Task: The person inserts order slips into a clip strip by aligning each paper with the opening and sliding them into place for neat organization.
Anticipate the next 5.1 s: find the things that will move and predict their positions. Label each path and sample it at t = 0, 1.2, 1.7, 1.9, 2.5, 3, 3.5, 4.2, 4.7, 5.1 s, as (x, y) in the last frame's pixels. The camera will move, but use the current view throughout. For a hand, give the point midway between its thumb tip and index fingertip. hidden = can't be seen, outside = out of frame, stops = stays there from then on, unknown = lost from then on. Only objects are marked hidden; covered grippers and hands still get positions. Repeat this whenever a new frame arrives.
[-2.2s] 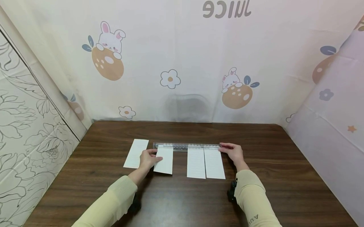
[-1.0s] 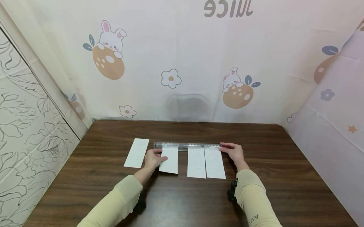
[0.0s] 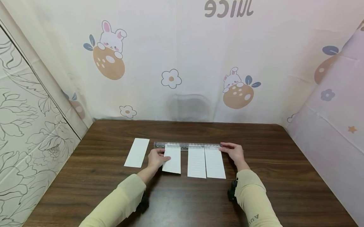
white paper order slip: (172, 159) (176, 159) (177, 160) (178, 160) stops
left hand: (172, 155) (177, 155) (178, 155) (178, 155) (179, 156) (180, 155) (181, 155) (176, 156) (165, 154) (153, 153)

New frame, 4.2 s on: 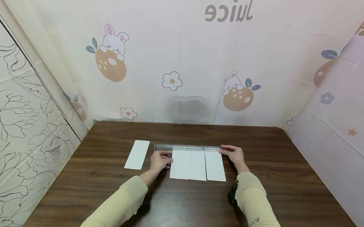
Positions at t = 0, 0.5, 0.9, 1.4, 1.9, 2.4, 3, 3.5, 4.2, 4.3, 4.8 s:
left hand: (176, 157) (165, 156) (153, 154) (144, 153) (141, 153) stops

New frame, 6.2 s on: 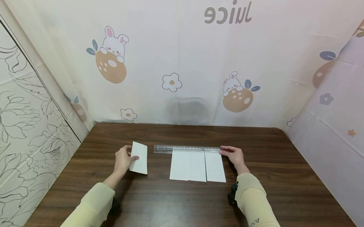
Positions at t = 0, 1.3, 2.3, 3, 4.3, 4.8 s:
white paper order slip: (139, 158) (147, 161) (156, 162) (159, 163) (162, 161) (162, 161)
left hand: (139, 153) (147, 159) (156, 161) (159, 161) (162, 158) (163, 158)

